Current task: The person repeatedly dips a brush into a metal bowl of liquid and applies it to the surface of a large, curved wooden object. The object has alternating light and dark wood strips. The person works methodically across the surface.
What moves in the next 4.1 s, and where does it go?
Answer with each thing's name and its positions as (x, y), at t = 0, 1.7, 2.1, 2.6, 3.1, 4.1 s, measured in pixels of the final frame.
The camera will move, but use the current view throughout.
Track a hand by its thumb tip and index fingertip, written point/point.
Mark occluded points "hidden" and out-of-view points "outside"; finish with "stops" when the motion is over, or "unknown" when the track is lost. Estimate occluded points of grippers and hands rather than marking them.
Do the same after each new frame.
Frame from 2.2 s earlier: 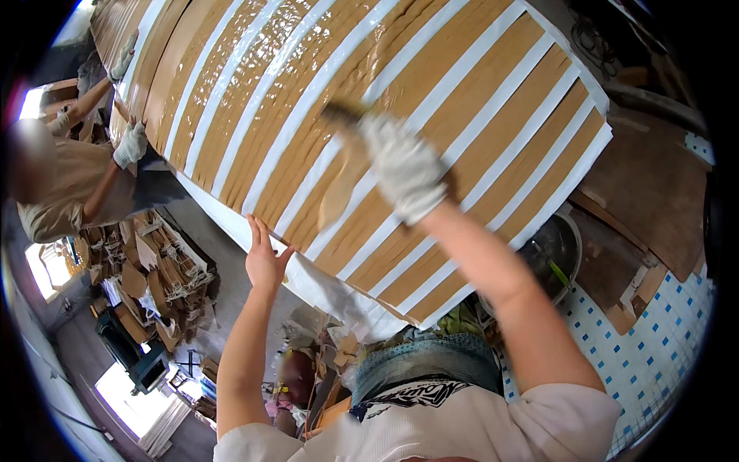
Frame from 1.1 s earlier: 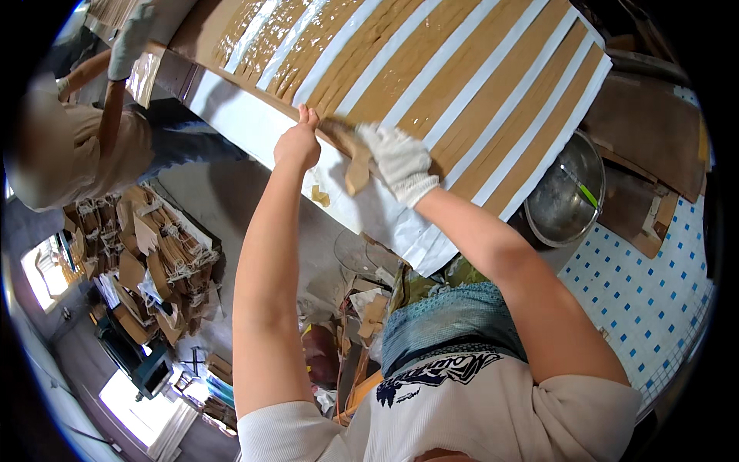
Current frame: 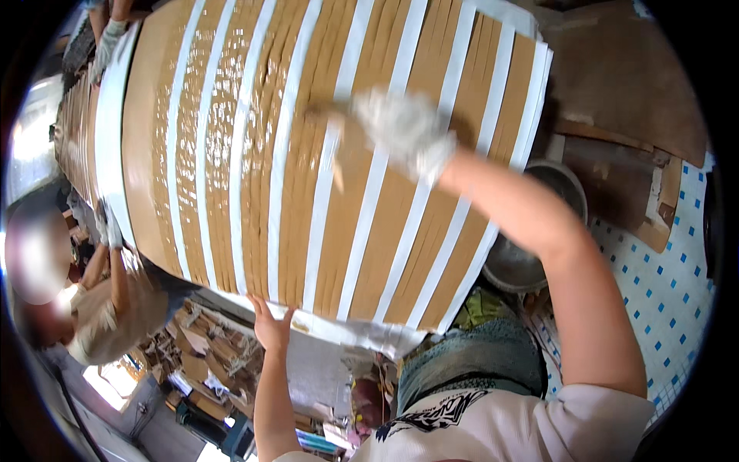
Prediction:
wooden-handled brush: (342, 125) outside (308, 133) outside (314, 22) (344, 148)
left hand: (294, 311)/(254, 294) (301, 313)/(259, 297) (303, 308)/(260, 293) (308, 308)/(260, 292) (303, 315)/(258, 296) (310, 309)/(263, 293)
right hand: (372, 129)/(373, 109) outside (314, 118)/(300, 109) outside (320, 17)/(305, 13) (341, 135)/(324, 133)

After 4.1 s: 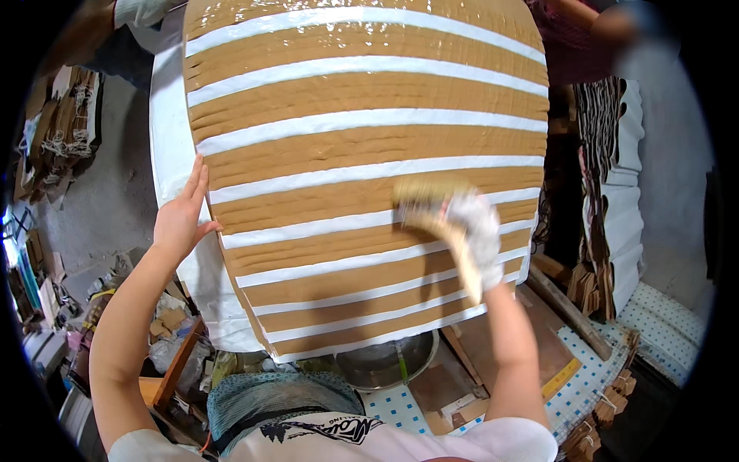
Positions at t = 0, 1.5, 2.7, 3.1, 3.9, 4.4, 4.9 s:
wooden-handled brush: (441, 225) (260, 140) (307, 342) (382, 376) (369, 358) (368, 345) (440, 269)
left hand: (212, 233)/(203, 166) (199, 304)/(200, 290) (241, 275)/(230, 240) (233, 262)/(226, 217) (231, 262)/(220, 213) (243, 272)/(231, 225) (240, 276)/(228, 228)
right hand: (450, 218)/(451, 207) (269, 140)/(268, 128) (317, 340)/(318, 337) (374, 377)/(380, 374) (368, 363)/(367, 363) (363, 355)/(376, 345) (428, 275)/(435, 265)

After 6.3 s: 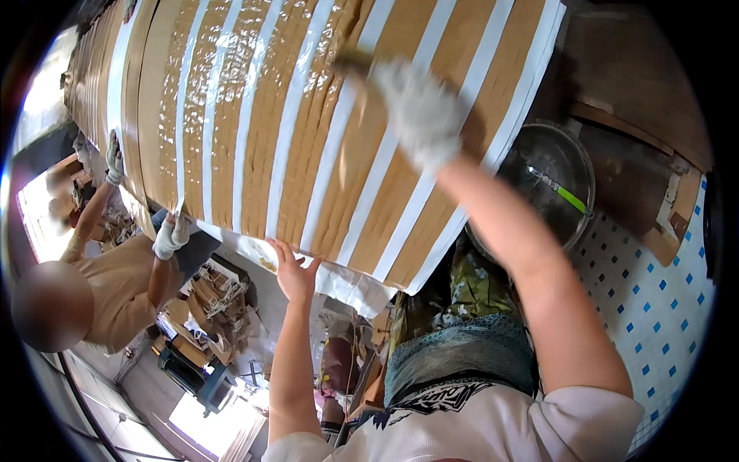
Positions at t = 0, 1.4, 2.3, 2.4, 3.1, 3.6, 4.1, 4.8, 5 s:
wooden-handled brush: (360, 87) (314, 244) outside outside outside outside (452, 49) (416, 173) (387, 232)
left hand: (319, 258)/(279, 237) (319, 250)/(277, 231) (321, 260)/(278, 238) (320, 262)/(278, 241) (318, 262)/(276, 240) (317, 261)/(277, 239) (322, 255)/(279, 237) (329, 247)/(280, 225) (333, 247)/(279, 227)
right hand: (399, 97)/(392, 76) (324, 229)/(333, 219) outside outside outside outside (445, 72)/(445, 72) (411, 198)/(420, 176) (409, 242)/(407, 224)

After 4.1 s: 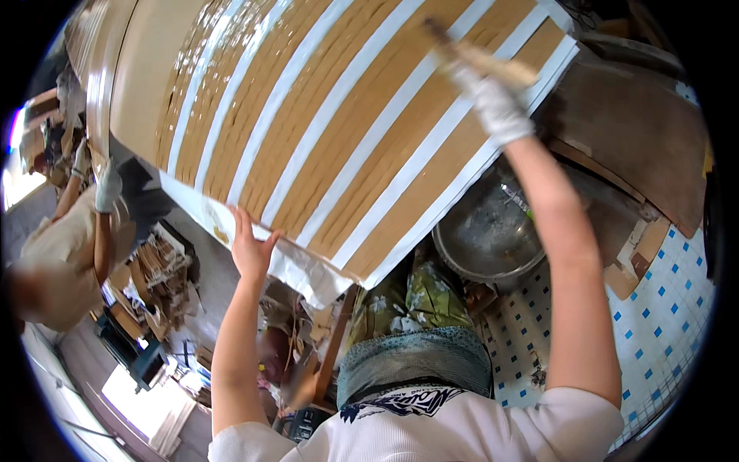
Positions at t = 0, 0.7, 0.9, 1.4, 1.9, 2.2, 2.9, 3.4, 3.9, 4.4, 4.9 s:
wooden-handled brush: (464, 55) (399, 164) (354, 221) (495, 236) (495, 230) (525, 233) (485, 56) outside (507, 2) outside outside
left hand: (280, 234)/(239, 207) (290, 227)/(243, 195) (294, 227)/(242, 196) (280, 227)/(235, 199) (273, 230)/(231, 201) (277, 233)/(233, 204) (277, 241)/(234, 210) (277, 245)/(234, 212) (278, 247)/(235, 212) (284, 248)/(240, 214) (285, 249)/(239, 215)
right hand: (453, 74)/(451, 75) (389, 188)/(401, 169) (375, 234)/(376, 215) (482, 241)/(493, 243) (491, 238)/(499, 235) (512, 236)/(518, 232) (476, 62)/(480, 58) (513, 19)/(518, 18) (504, 14)/(508, 4) outside outside

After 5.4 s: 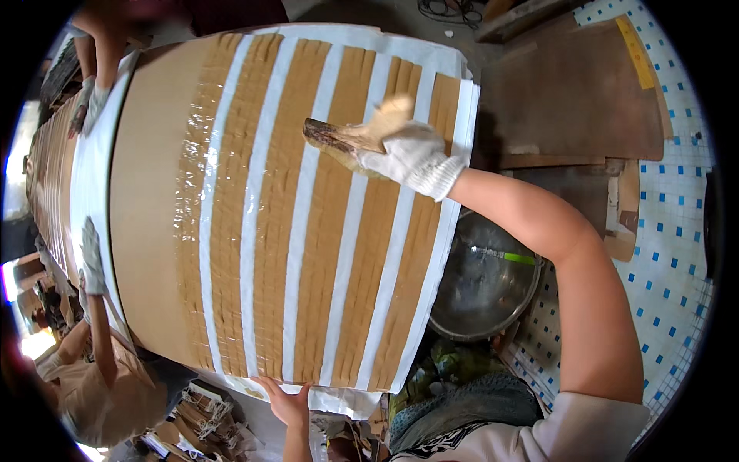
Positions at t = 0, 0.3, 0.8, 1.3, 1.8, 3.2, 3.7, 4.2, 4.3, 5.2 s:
wooden-handled brush: (352, 136) (398, 37) (429, 88) (450, 113) (463, 98) (410, 193) (425, 176) (401, 297) (406, 255) (404, 375)
left hand: (310, 389)/(261, 377) (305, 387)/(257, 373) (302, 389)/(254, 376) (298, 388)/(252, 376) (297, 387)/(250, 375) (300, 385)/(254, 373) (300, 376)/(253, 367) (299, 373)/(254, 365) stops
right hand: (352, 141)/(369, 127) (399, 66)/(418, 66) (440, 96)/(434, 83) (456, 131)/(452, 116) (469, 114)/(468, 104) (429, 183)/(420, 171) (428, 202)/(423, 181) (411, 304)/(399, 294) (420, 277)/(411, 265) (418, 360)/(405, 351)

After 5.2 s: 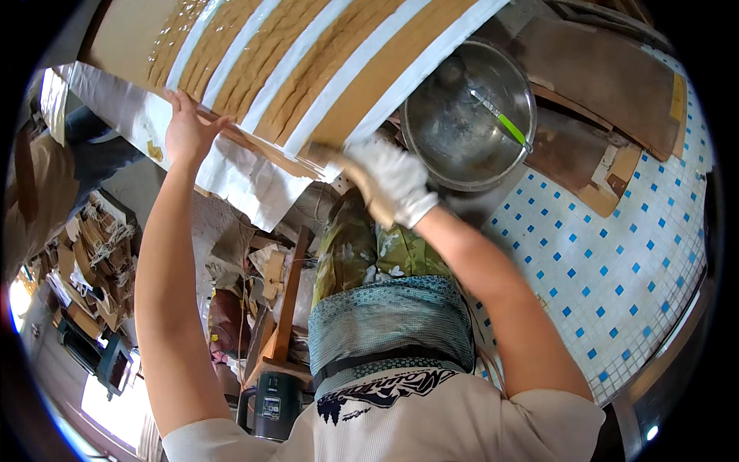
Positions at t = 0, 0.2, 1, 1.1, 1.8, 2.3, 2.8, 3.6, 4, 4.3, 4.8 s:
wooden-handled brush: (349, 171) (447, 49) (301, 141) (286, 168) (308, 83) (234, 60) (286, 103) (219, 32) (434, 134) outside (505, 25)
left hand: (230, 117)/(177, 89) (227, 118)/(175, 88) (229, 125)/(179, 95) (229, 127)/(179, 94) (186, 135)/(192, 88) (191, 142)/(182, 96) (169, 100)/(160, 71) (153, 114)/(159, 73) (175, 96)/(149, 77) (193, 96)/(159, 87) (209, 118)/(167, 96)
right hand: (375, 155)/(364, 138) (442, 88)/(449, 68) (330, 132)/(324, 115) (312, 157)/(306, 139) (295, 102)/(295, 75) (235, 73)/(214, 55) (292, 95)/(273, 86) (219, 29)/(207, 24) (431, 114)/(420, 111) outside (477, 16)/(483, 41)

